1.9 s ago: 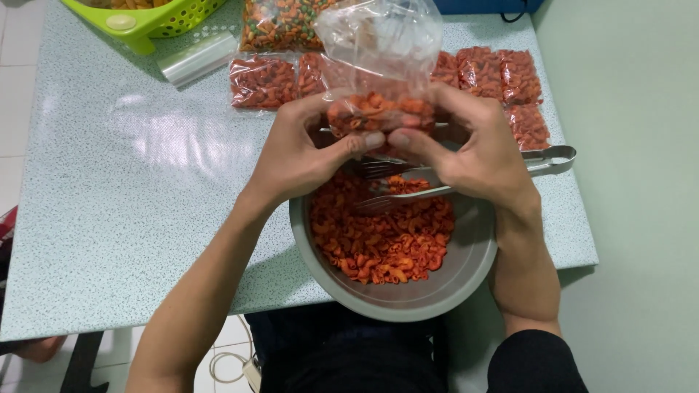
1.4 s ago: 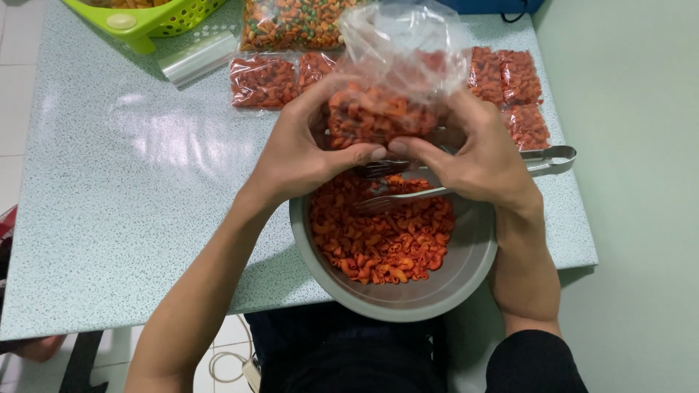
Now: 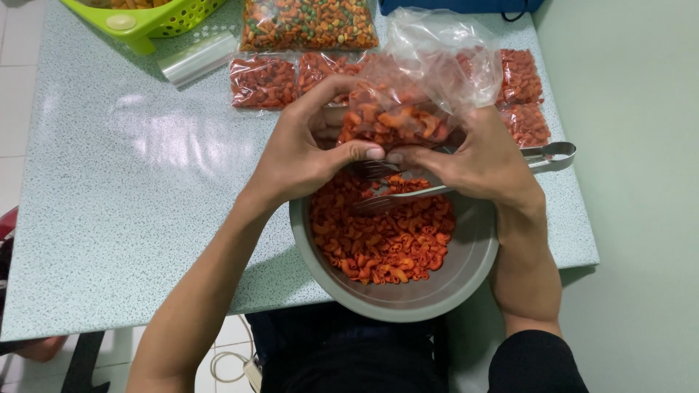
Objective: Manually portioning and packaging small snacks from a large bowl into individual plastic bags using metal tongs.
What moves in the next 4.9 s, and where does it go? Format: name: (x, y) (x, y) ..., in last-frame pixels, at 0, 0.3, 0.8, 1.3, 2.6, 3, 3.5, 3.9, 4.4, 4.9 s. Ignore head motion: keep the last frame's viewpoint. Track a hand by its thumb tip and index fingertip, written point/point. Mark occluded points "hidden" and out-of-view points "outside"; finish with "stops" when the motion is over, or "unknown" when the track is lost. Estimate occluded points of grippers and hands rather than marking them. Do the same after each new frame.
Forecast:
clear plastic bag of red snacks: (415, 90) (414, 93) (407, 94) (403, 91) (392, 94) (392, 94) (399, 120) (406, 129) (397, 117) (397, 116)
metal tongs: (467, 175) (467, 175) (467, 175) (467, 175) (467, 175) (467, 175) (467, 175) (467, 175) (490, 165) (456, 165)
left hand: (383, 152)/(373, 95) (378, 141)/(378, 94) (377, 129)/(372, 115) (377, 124)/(368, 112) (382, 138)/(378, 99) (384, 143)/(376, 102) (395, 159)/(398, 116) (396, 166)/(400, 121) (383, 141)/(386, 90) (378, 135)/(384, 93)
right hand: (388, 162)/(393, 103) (393, 150)/(393, 114) (390, 148)/(389, 114) (379, 177)/(379, 105) (389, 157)/(390, 83) (389, 164)/(398, 88) (451, 102)/(449, 105) (499, 73)/(488, 37) (470, 188)/(450, 140) (435, 189)/(423, 163)

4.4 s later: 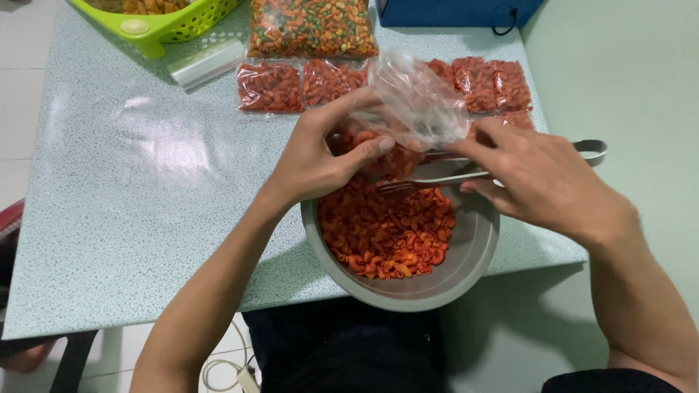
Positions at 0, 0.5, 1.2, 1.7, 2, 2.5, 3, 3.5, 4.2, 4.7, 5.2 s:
clear plastic bag of red snacks: (402, 120) (401, 119) (388, 129) (394, 138) (397, 145) (392, 145) (388, 137) (392, 135) (394, 141) (395, 151) (385, 131)
metal tongs: (486, 167) (454, 167) (521, 180) (608, 135) (590, 117) (541, 120) (519, 157) (505, 182) (603, 138) (552, 113) (545, 181)
left hand: (389, 143)/(391, 95) (383, 137)/(389, 98) (387, 137)/(391, 133) (396, 151)/(407, 140) (396, 159)/(408, 148) (400, 166)/(411, 125) (400, 159)/(413, 104) (401, 158)/(412, 100) (403, 166)/(415, 108) (400, 168)/(409, 116) (381, 128)/(405, 94)
right hand: (467, 189)/(448, 144) (434, 190)/(422, 166) (499, 201)/(481, 173) (632, 156)/(614, 103) (614, 136)/(597, 84) (540, 143)/(525, 96) unknown

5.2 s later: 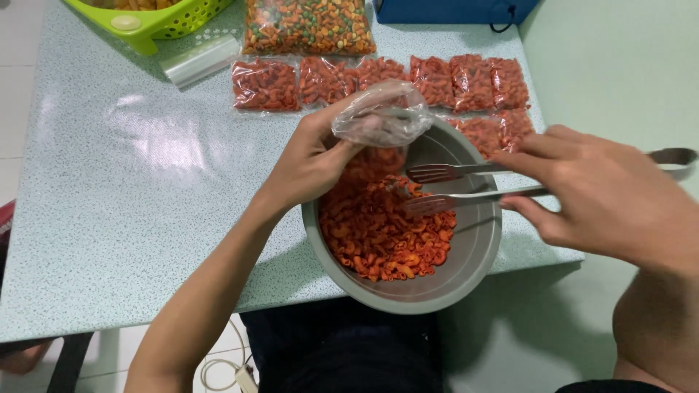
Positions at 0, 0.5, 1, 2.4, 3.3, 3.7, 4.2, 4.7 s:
clear plastic bag of red snacks: (380, 129) (395, 140) (409, 109) (419, 160) (404, 117) (406, 118) stops
metal tongs: (541, 179) (486, 191) (486, 191) (486, 191) (474, 179) (463, 181) (524, 200) (626, 114)
left hand: (375, 125)/(400, 90) (397, 129)/(436, 111) (402, 166)/(390, 103) (401, 174)/(417, 152) (401, 149)/(406, 119) (400, 148)/(403, 126) (399, 150)/(402, 119) (401, 155)/(406, 125)
right hand: (509, 203)/(500, 160) (414, 188)/(419, 112) (437, 114)/(452, 89) (446, 168)/(431, 152) (450, 199)/(440, 159) (434, 196)/(423, 168) (494, 212)/(479, 192) (642, 149)/(631, 117)

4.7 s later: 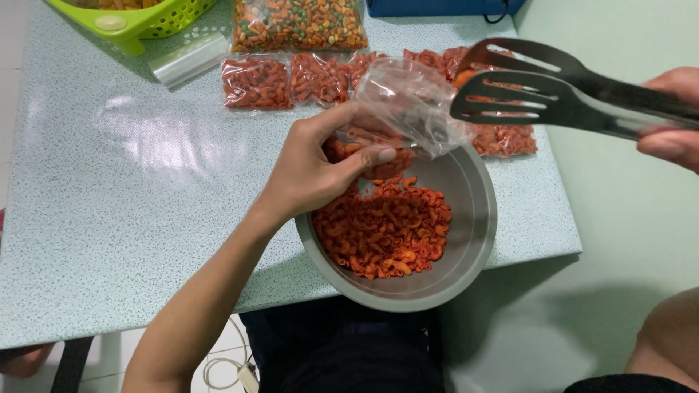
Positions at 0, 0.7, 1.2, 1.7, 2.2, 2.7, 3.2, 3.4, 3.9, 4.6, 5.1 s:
metal tongs: (623, 107) (586, 105) (574, 197) (473, 191) (501, 199) (461, 201) (559, 202) (637, 165) (598, 123) (514, 203) (497, 206)
right hand: (639, 142)/(628, 109) (599, 130)/(580, 89) (540, 220)/(542, 168) (446, 211)/(443, 174) (475, 209)/(471, 195) (440, 216)/(443, 204) (549, 216)/(544, 189) (617, 192)/(613, 191) (607, 151)/(600, 141) (481, 219)/(485, 193) (473, 218)/(468, 208)

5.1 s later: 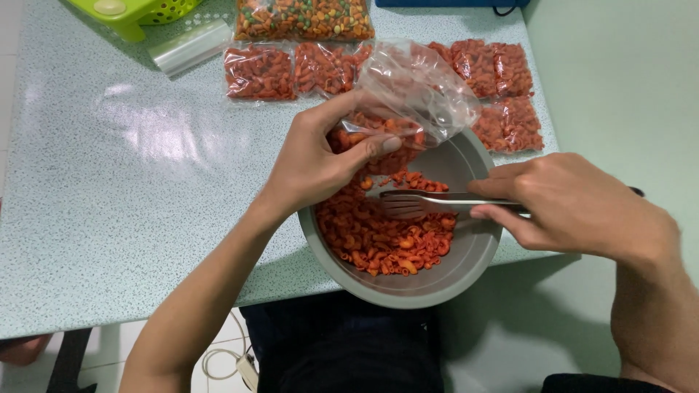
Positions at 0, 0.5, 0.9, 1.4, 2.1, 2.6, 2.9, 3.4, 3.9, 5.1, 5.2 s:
clear plastic bag of red snacks: (402, 107) (409, 115) (406, 125) (363, 85) (412, 99) (406, 92) (409, 94) (368, 95) (368, 99) (389, 132) (392, 136)
metal tongs: (505, 202) (552, 155) (603, 103) (543, 187) (487, 200) (487, 200) (487, 200) (487, 200) (458, 160) (637, 124) (600, 111)
left hand: (394, 139)/(400, 113) (400, 149)/(405, 116) (401, 153)/(406, 118) (367, 126)/(369, 92) (404, 174)/(404, 99) (402, 161)/(406, 110) (402, 165)/(400, 125) (385, 146)/(381, 98) (401, 148)/(393, 101) (398, 145)/(409, 133) (400, 147)/(410, 142)

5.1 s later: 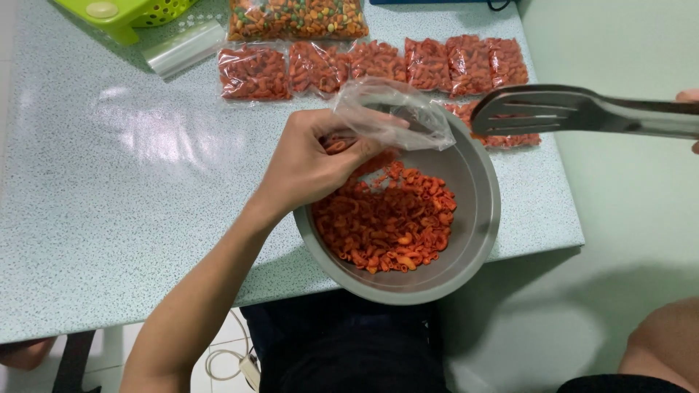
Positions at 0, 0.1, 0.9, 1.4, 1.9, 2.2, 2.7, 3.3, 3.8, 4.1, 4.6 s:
clear plastic bag of red snacks: (380, 129) (383, 133) (372, 141) (368, 120) (411, 108) (418, 80) (422, 80) (406, 80) stops
metal tongs: (633, 116) (596, 103) (551, 111) (484, 170) (463, 189) stops
left hand: (390, 142)/(401, 129) (392, 144)/(401, 139) (390, 152)/(400, 107) (358, 95)/(395, 75) (410, 117)/(433, 58) (413, 152)/(410, 107) (407, 162)/(406, 108) (401, 154)/(400, 113) (385, 119)/(395, 95) (389, 125)/(398, 82) (395, 143)/(395, 98)
right hand: (661, 143)/(655, 123) (646, 133)/(638, 100) (594, 135)/(571, 73) (484, 192)/(469, 154) (423, 108)/(423, 93) (425, 119)/(433, 71) (413, 141)/(402, 98) (410, 142)/(414, 73) (404, 136)/(416, 82) (399, 144)/(413, 83) (402, 149)/(417, 82)

